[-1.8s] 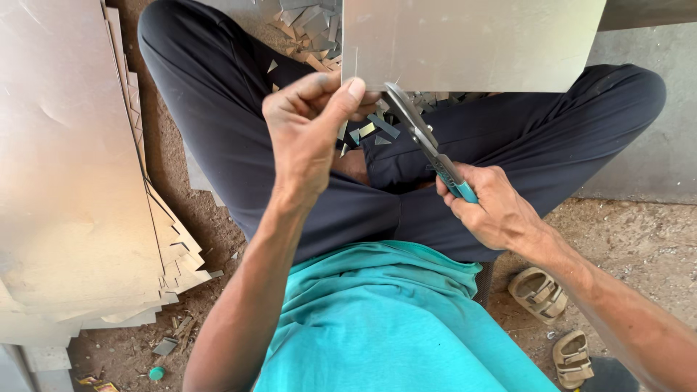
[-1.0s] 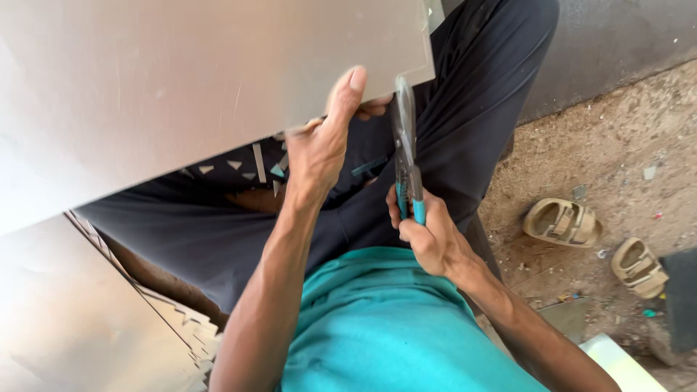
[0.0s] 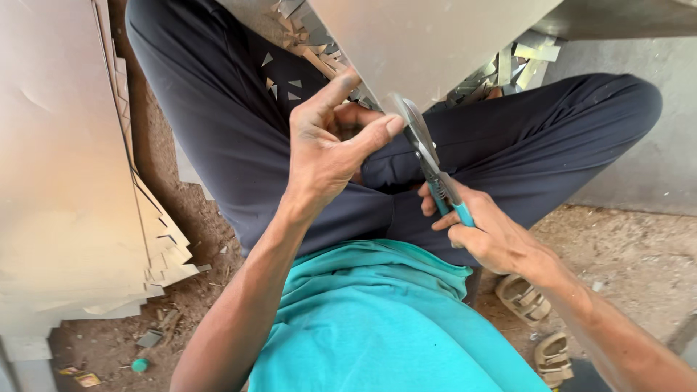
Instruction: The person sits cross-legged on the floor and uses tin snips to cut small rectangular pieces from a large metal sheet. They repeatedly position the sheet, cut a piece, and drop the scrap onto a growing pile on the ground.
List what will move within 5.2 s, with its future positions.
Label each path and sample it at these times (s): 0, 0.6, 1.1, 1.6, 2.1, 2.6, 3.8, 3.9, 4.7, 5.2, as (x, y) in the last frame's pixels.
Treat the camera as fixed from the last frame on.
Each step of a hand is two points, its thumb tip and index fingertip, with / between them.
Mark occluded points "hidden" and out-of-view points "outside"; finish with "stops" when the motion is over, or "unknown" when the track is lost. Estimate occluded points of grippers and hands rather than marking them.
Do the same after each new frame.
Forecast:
tin snips with teal handles: (432, 169) (422, 161) (474, 184) (474, 183) (453, 195) (446, 173) (393, 136) (390, 131) (375, 112) (424, 123)
large metal sheet: (425, 38) (418, 37) outside outside outside outside (19, 182) stops
left hand: (395, 124)/(379, 68) (364, 123)/(361, 71) (442, 84)/(430, 82) (517, 122)/(509, 119) (470, 116)/(456, 111) (386, 50)/(380, 53) unknown
right hand: (456, 235)/(424, 192) (443, 213)/(436, 208) (450, 243)/(436, 220) (443, 236)/(436, 210) (455, 247)/(449, 241) (436, 226)/(431, 221) (403, 195)/(391, 187) (404, 194)/(393, 187) (422, 164)/(402, 145) (474, 162)/(475, 158)

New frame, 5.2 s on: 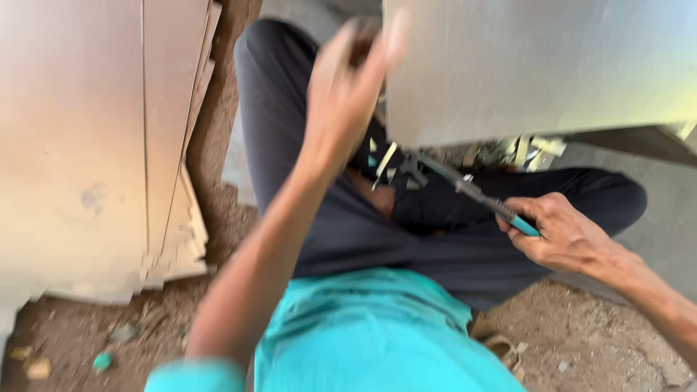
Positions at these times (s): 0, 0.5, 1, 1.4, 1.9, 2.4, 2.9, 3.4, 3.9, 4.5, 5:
tin snips with teal handles: (475, 192) (507, 237) (474, 226) (472, 228) (511, 241) (512, 228) (492, 237) (494, 217) (488, 208) (520, 256) (518, 215)
large metal sheet: (539, 68) (535, 114) (560, 139) (551, 149) (451, 90) (443, 96) (496, 117) (507, 107) (500, 106) (493, 101) (473, 59)
left hand: (385, 56)/(382, 47) (518, 144)/(518, 147) (494, 161)/(492, 154) (499, 86)/(465, 118) (566, 178)/(550, 167) (561, 179)/(543, 170) (473, 177)/(458, 158) (468, 172)/(427, 157) (468, 180)/(429, 159) (510, 126)/(500, 110) (558, 173)/(553, 162)
right hand: (513, 233)/(513, 230) (503, 287)/(492, 279) (458, 278)/(447, 257) (457, 276)/(450, 269) (487, 289)/(475, 261) (489, 274)/(476, 260) (502, 297)/(472, 255) (516, 275)/(489, 242) (506, 257)/(501, 252) (499, 305)/(486, 291) (482, 261)/(477, 228)

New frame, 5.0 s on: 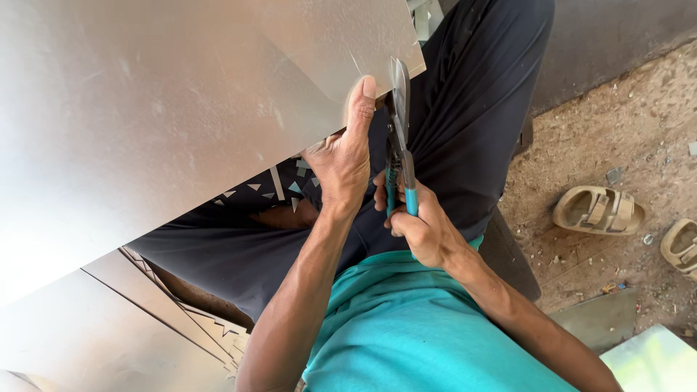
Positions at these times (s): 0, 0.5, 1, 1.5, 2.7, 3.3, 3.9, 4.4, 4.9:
tin snips with teal handles: (400, 144) (403, 153) (410, 181) (393, 163) (373, 191) (339, 184) (370, 168) (285, 192) (314, 195)
large metal sheet: (185, 98) (200, 111) (199, 108) (203, 112) (212, 127) (183, 130) (171, 23) (172, 82) (152, 141)
left hand: (366, 93)/(362, 81) (360, 93)/(355, 84) (358, 125)/(346, 114) (355, 124)/(352, 112) (255, 208)/(222, 179) (218, 209)/(205, 199) (82, 175)/(95, 155) (172, 197)/(173, 181) (134, 189)/(188, 211)
right hand: (397, 221)/(375, 190) (399, 223)/(381, 203) (417, 249)/(392, 216) (402, 229)/(391, 224) (423, 236)/(398, 219) (383, 216)/(393, 213) (402, 219)/(399, 217) (324, 249)/(311, 233) (361, 237)/(350, 228)

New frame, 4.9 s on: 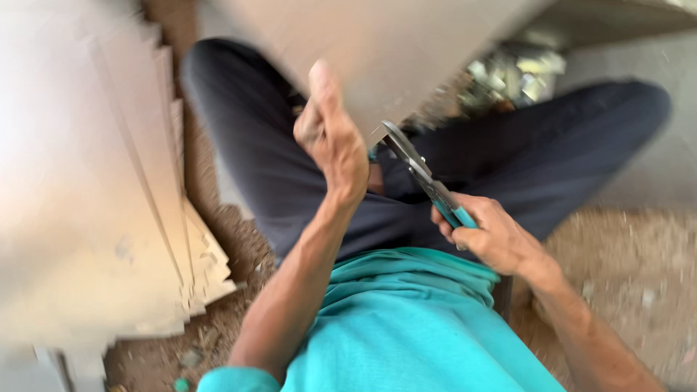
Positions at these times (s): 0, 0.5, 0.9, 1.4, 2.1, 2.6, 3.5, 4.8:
tin snips with teal handles: (427, 180) (472, 182) (463, 182) (486, 203) (489, 185) (482, 193) (457, 171) (449, 188)
large metal sheet: (370, 49) (385, 62) (390, 62) (362, 53) (451, 53) (450, 71) (388, 50) (521, 76)
left hand: (323, 78)/(337, 126) (457, 124)/(457, 121) (463, 124)/(461, 123) (465, 136)/(455, 124) (513, 131)/(512, 127) (496, 116)/(491, 114) (385, 152)/(375, 105) (408, 143)/(390, 136)
right hand: (455, 236)/(440, 224) (455, 247)/(441, 204) (447, 230)/(440, 227) (475, 252)/(468, 253) (460, 237)/(450, 218) (455, 251)/(442, 230) (485, 219)/(485, 212) (465, 244)/(467, 240)

